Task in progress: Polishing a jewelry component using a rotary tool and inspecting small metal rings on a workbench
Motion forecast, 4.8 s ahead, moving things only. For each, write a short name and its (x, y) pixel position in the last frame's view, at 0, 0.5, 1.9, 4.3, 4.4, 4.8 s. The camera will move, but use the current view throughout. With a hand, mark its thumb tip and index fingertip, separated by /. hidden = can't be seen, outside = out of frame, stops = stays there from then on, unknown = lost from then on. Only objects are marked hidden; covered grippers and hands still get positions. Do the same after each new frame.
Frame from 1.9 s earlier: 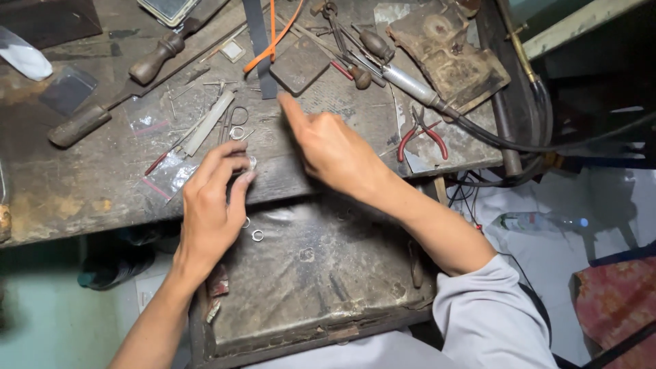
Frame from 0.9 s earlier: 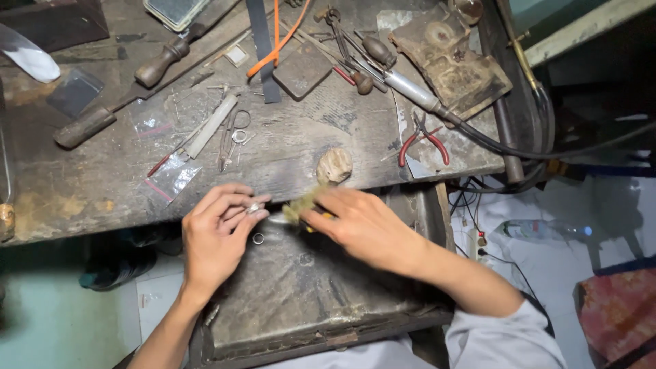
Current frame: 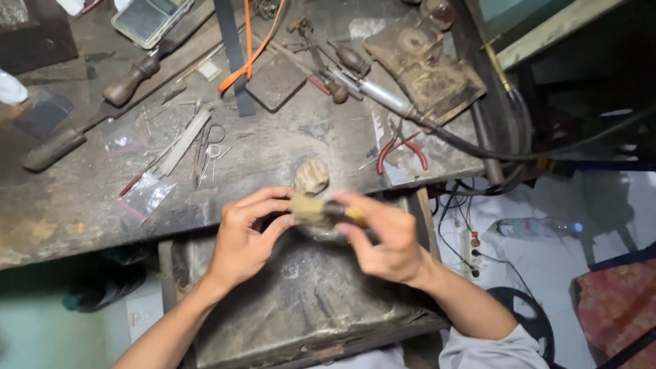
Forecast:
small silver ring: (280, 189) (311, 168) (330, 182) (297, 164) (295, 164) (289, 162)
yellow-handled paintbrush: (324, 210) (361, 144) (362, 138) stops
left hand: (297, 212)/(299, 209) (312, 171)/(308, 176) (328, 191)/(330, 187) (299, 174)/(298, 158) (298, 172)/(298, 156) (290, 169)/(294, 155)
right hand: (337, 222)/(336, 196) (369, 166)/(388, 128) (333, 218)/(357, 181) unknown

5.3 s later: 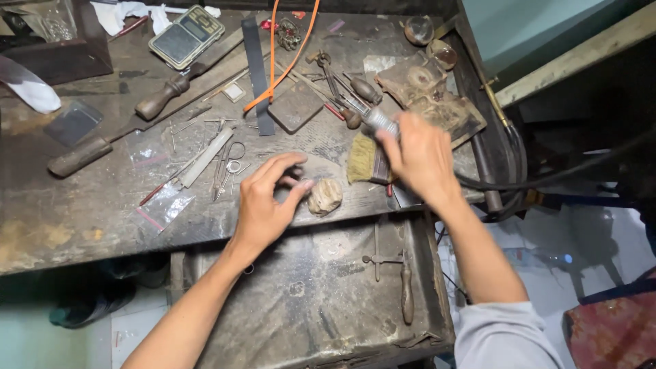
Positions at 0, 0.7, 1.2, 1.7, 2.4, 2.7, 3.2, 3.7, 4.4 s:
silver rotary tool handpiece: (385, 124) (352, 196) (359, 196) (339, 190) (326, 195) (325, 190) (339, 193) (332, 196) (344, 190)
small metal chuck key: hidden hidden (333, 197) (322, 183) hidden hidden hidden (323, 192) (328, 194)
thin metal rotary bit: hidden (310, 195) (310, 195) (303, 189) (299, 187) (300, 188) (309, 192) (308, 190) (297, 182)
left hand: (312, 183)/(309, 160) (327, 199)/(325, 183) (325, 199)/(328, 188) (316, 190)/(316, 186) (311, 188)/(308, 187) (315, 189)/(311, 189) (321, 195)/(321, 191) (318, 193)/(319, 188) (308, 186)/(306, 182)
right hand: (378, 138)/(394, 130) (350, 201)/(348, 187) (333, 203)/(332, 199) (326, 184)/(321, 185) (340, 237)/(313, 192) (330, 196)/(323, 185) (344, 191)/(343, 190) (329, 190)/(326, 190) (328, 198)/(317, 175)

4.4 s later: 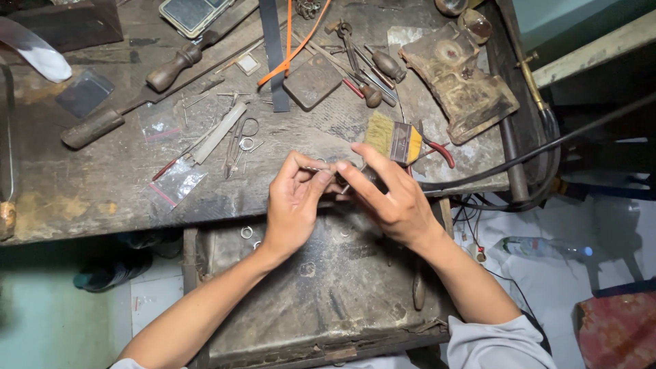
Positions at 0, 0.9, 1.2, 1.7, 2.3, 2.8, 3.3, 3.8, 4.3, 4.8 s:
silver rotary tool handpiece: (366, 179) (397, 166) (403, 165) (391, 167) (366, 167) (351, 161) (348, 160) (352, 158) (355, 168) (355, 168)
small metal chuck key: (350, 183) hidden hidden hidden hidden hidden hidden hidden (364, 166) hidden
thin metal rotary bit: (316, 168) (274, 155) stops
left hand: (328, 173)/(326, 169) (249, 171)/(240, 173) (252, 172)/(246, 168) (345, 151)/(351, 138) (327, 160)/(327, 156) (324, 154)/(323, 150) (334, 156)/(333, 149) (340, 163)/(338, 148) (346, 176)/(343, 164) (348, 175)/(337, 156)
right hand: (349, 188)/(339, 163) (378, 175)/(376, 152) (380, 176)/(378, 152) (371, 170)/(382, 134) (369, 160)/(354, 140) (374, 162)/(354, 147) (362, 164)/(354, 154) (358, 163)/(352, 151) (383, 182)/(363, 164) (380, 174)/(364, 155)

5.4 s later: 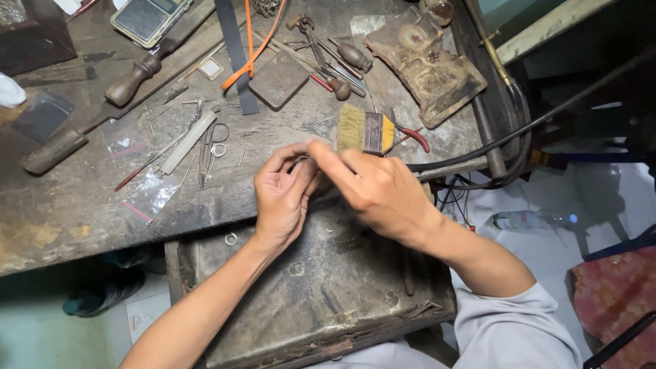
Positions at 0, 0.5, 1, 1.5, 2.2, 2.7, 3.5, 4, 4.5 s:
silver rotary tool handpiece: (322, 159) (321, 160) (323, 161) (357, 160) (339, 158) (355, 159) (333, 160) (328, 165) (328, 166)
small metal chuck key: hidden hidden hidden hidden (328, 143) hidden hidden (328, 157) (328, 163)
left hand: (312, 162)/(308, 147) (313, 165)/(308, 147) (313, 167)/(308, 160) (315, 167)/(310, 152) (308, 159)/(306, 151) (312, 165)/(308, 150) (318, 165)/(316, 146) (317, 169)/(318, 153) (318, 172)/(321, 157)
right hand: (337, 166)/(316, 151) (343, 167)/(325, 155) (368, 171)/(329, 154) (346, 176)/(330, 173) (342, 164)/(327, 155) (331, 173)/(301, 150) (350, 163)/(338, 155) (348, 170)/(338, 162) (345, 175)/(338, 161)

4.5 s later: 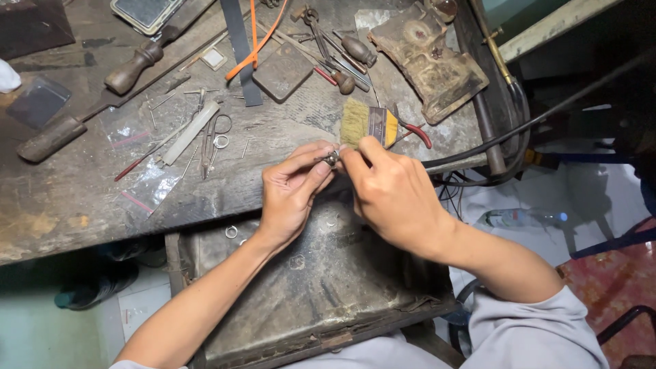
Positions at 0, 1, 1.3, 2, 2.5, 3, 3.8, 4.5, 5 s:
small silver ring: hidden hidden hidden (302, 154) (302, 154) (302, 154) (302, 154) (302, 154) (322, 145)
silver rotary tool handpiece: (336, 158) (367, 166) (370, 172) (369, 181) (373, 213) (413, 192) (385, 140) (396, 136) (387, 139)
flat grey sharpening stone: (192, 132) (192, 132) (192, 132) (192, 132) (192, 132) (205, 122) (317, 128) (284, 116) (249, 110)
small metal chuck key: (337, 155) (344, 172) (356, 154) (375, 123) (378, 115) stops
short rotary burr bit: hidden hidden hidden hidden hidden (363, 188) (333, 137) (345, 132) (338, 142)
left hand: (325, 164)/(328, 148) (341, 173)/(332, 176) (347, 181)/(335, 182) (336, 181)/(328, 184) (340, 229)/(329, 241) (202, 140)/(187, 124) (318, 149)/(317, 123) (283, 137)/(278, 116) (321, 147)/(327, 127)
right hand: (353, 167)/(347, 152) (352, 172)/(347, 174) (358, 174)/(361, 183) (371, 135)/(373, 121) (374, 209)/(365, 193) (414, 191)/(427, 181) (372, 143)/(394, 130) (383, 137)/(405, 126) (370, 142)/(395, 130)

